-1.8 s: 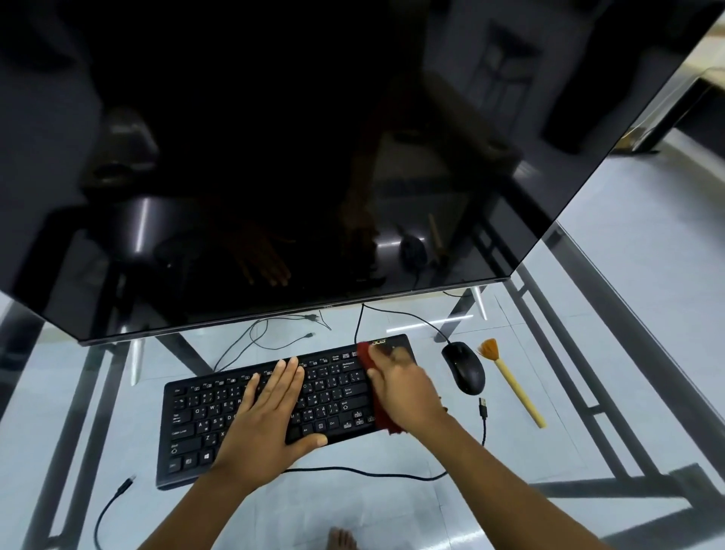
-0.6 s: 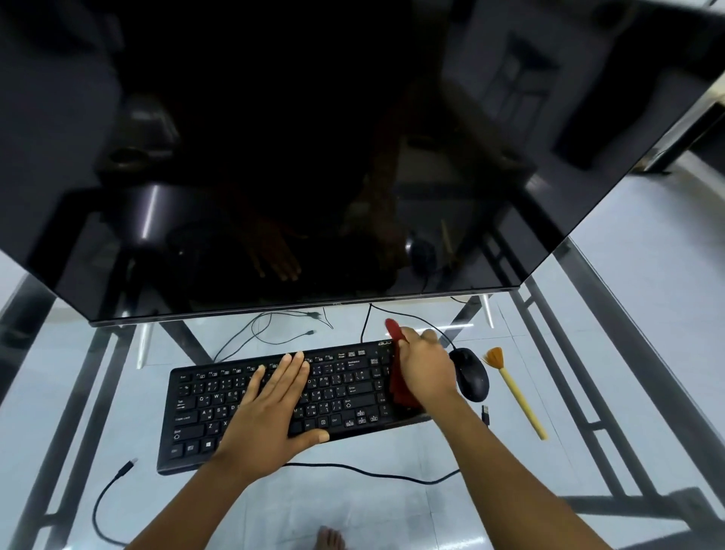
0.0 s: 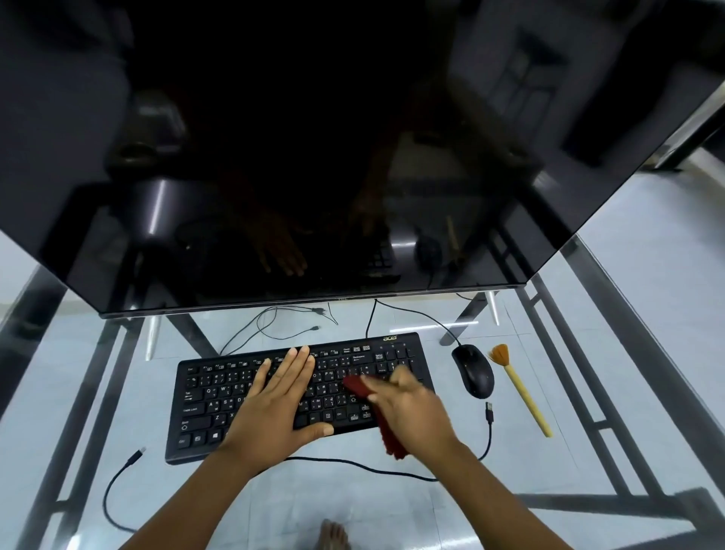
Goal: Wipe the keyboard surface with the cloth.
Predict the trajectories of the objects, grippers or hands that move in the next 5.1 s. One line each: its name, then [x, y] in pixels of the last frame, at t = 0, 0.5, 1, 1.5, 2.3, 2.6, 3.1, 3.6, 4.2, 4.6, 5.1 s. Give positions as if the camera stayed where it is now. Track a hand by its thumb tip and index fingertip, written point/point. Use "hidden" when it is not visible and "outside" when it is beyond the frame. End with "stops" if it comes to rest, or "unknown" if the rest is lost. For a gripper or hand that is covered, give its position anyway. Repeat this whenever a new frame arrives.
red cleaning cloth: [383, 422] [402, 435] [391, 387] [403, 363] [337, 403] [333, 407] [303, 402] [245, 413] [222, 395] [213, 444] [224, 425]
left hand: [333, 425]/[311, 355] [333, 425]/[311, 355] [332, 426]/[309, 359] [334, 424]/[311, 359] [331, 424]/[308, 352] [253, 425]/[218, 350] [221, 437]/[182, 355] [208, 445]/[168, 358] [208, 448]/[165, 358] [206, 458]/[168, 360] [206, 462]/[169, 362]
right hand: [375, 395]/[353, 377] [391, 402]/[380, 387] [391, 357]/[388, 336] [409, 331]/[408, 315] [324, 373]/[319, 349] [318, 380]/[312, 356] [290, 366]/[282, 346] [226, 386]/[218, 366] [206, 359]/[208, 340] [182, 428]/[171, 411] [199, 400]/[184, 386]

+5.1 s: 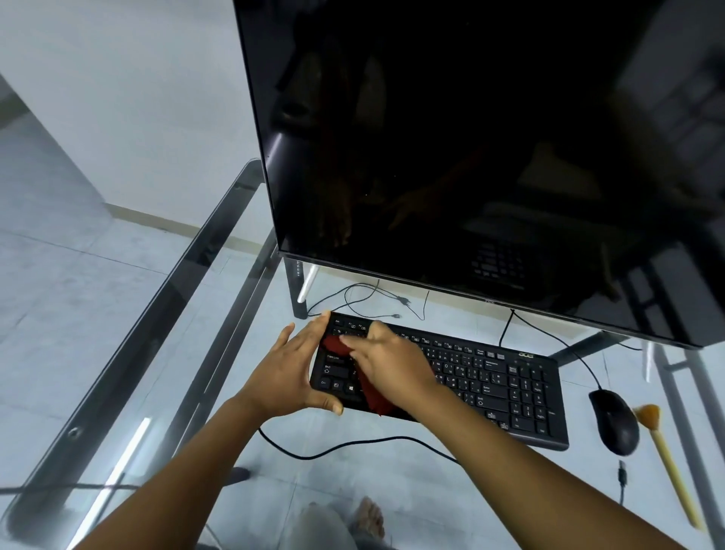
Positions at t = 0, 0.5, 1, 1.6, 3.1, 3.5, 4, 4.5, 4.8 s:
red cleaning cloth: [366, 383] [376, 411] [440, 437] [366, 374] [395, 398] [439, 399] [497, 374] [480, 411] [507, 397]
left hand: [349, 411]/[330, 311] [347, 419]/[329, 316] [347, 416]/[330, 313] [357, 406]/[322, 307] [353, 405]/[328, 317] [402, 367]/[391, 313] [443, 379]/[436, 338] [452, 380]/[449, 341] [452, 380]/[449, 342]
right hand: [350, 353]/[338, 336] [361, 409]/[344, 395] [429, 428]/[409, 415] [345, 341]/[337, 327] [392, 380]/[382, 349] [429, 373]/[421, 347] [509, 351]/[506, 328] [477, 387]/[472, 358] [509, 375]/[503, 347]

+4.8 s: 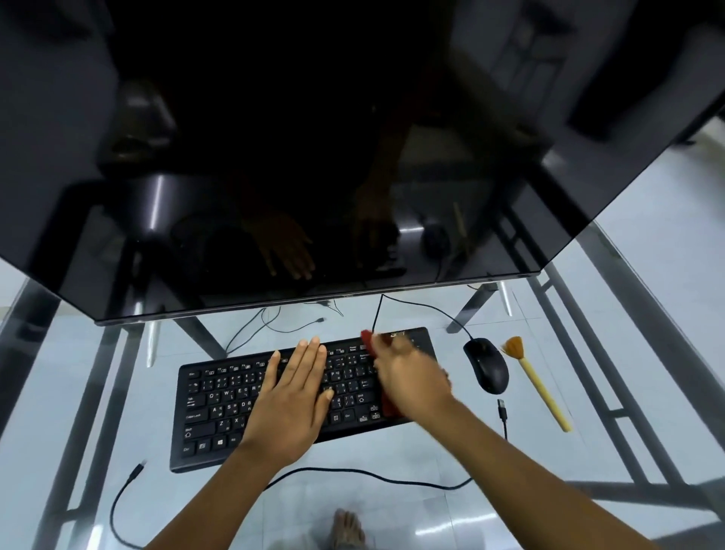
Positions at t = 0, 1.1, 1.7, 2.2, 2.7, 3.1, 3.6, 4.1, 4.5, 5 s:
red cleaning cloth: [386, 383] [397, 395] [420, 376] [398, 450] [437, 420] [397, 381] [418, 369] [409, 387] [365, 422] [326, 395]
left hand: [328, 389]/[320, 350] [344, 402]/[323, 345] [344, 402]/[322, 342] [343, 402]/[321, 341] [344, 405]/[321, 344] [344, 406]/[320, 345] [344, 407]/[321, 345] [322, 417]/[289, 335] [248, 451]/[197, 368] [246, 450]/[196, 371]
right hand: [382, 362]/[372, 336] [392, 372]/[381, 347] [429, 350]/[421, 327] [385, 426]/[373, 400] [432, 392]/[425, 371] [392, 348]/[387, 330] [423, 332]/[414, 322] [400, 351]/[394, 333] [338, 390]/[322, 374] [315, 357]/[312, 335]

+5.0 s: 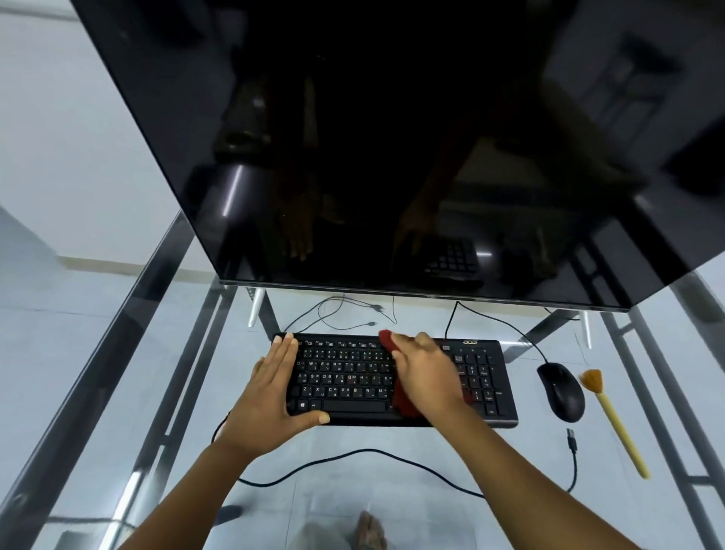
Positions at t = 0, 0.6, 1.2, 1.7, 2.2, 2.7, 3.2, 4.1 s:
red cleaning cloth: [401, 383] [355, 371] [316, 387] [319, 401] [313, 425] [391, 381] [354, 388] [443, 385]
left hand: [331, 414]/[294, 337] [316, 416]/[277, 332] [315, 417]/[270, 332] [309, 424]/[270, 332] [309, 424]/[271, 335] [322, 415]/[292, 333] [345, 396]/[324, 347] [390, 391]/[375, 345]
right hand: [397, 346]/[394, 326] [347, 335]/[342, 318] [293, 358]/[282, 345] [299, 378]/[287, 361] [286, 414]/[270, 396] [380, 353]/[376, 332] [338, 368]/[340, 340] [433, 357]/[432, 334]

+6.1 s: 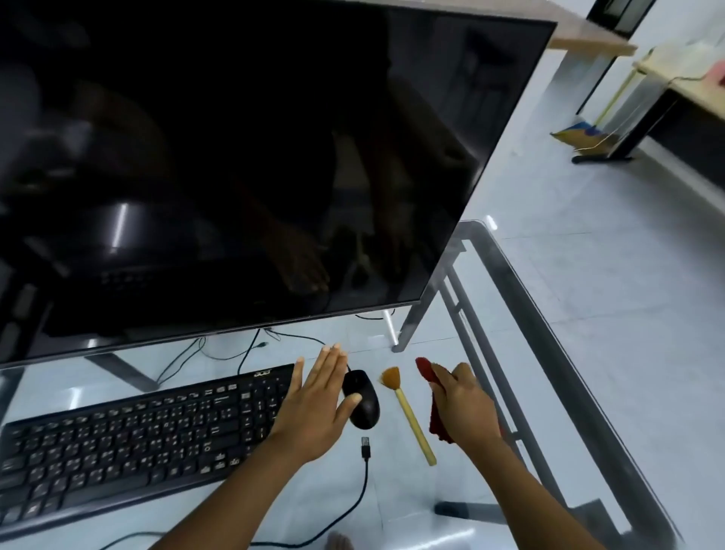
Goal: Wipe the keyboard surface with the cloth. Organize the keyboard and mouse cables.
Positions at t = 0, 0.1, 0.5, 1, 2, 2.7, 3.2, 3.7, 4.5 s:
red cleaning cloth: hidden [435, 403] [408, 409] stops
black keyboard: [153, 445] [153, 445] [153, 445] [149, 448] [142, 382] stops
black wired mouse: [361, 398] [361, 398] [361, 398] [361, 398] [361, 398] [361, 398] [355, 384] [362, 338] [355, 350]
left hand: [357, 390]/[341, 348] [345, 397]/[330, 352] [207, 418]/[193, 371] [79, 511]/outside [45, 439]/[11, 429] [72, 430]/[17, 401] [215, 402]/[203, 361] [231, 399]/[215, 358] [68, 468]/[39, 437]

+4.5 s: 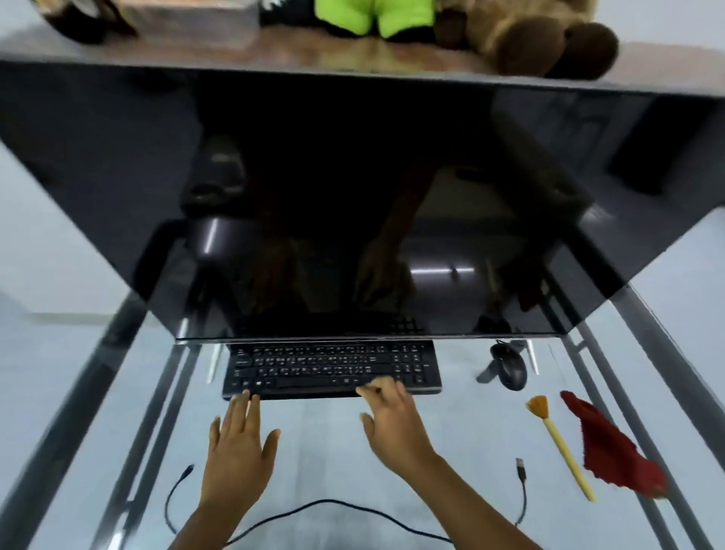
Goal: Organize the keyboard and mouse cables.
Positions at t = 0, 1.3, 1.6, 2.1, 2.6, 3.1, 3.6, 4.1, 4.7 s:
black USB cable: [331, 501] [510, 531] hidden [464, 265] hidden [458, 278] [441, 329] [455, 293] [463, 316]
left hand: [276, 430]/[252, 400] [435, 266]/[391, 315] [490, 154]/[533, 278] [460, 256]/[422, 310] outside/[358, 42] [404, 239]/[456, 332] [431, 263]/[421, 334] [396, 192]/[386, 288] [413, 274]/[432, 301]
right hand: [362, 422]/[359, 393] [403, 300]/[415, 340] [540, 252]/[512, 262] [466, 289]/[439, 297] [404, 300]/[366, 316] [478, 213]/[454, 224] [431, 295]/[431, 291] [450, 242]/[404, 259] [473, 285]/[442, 273]

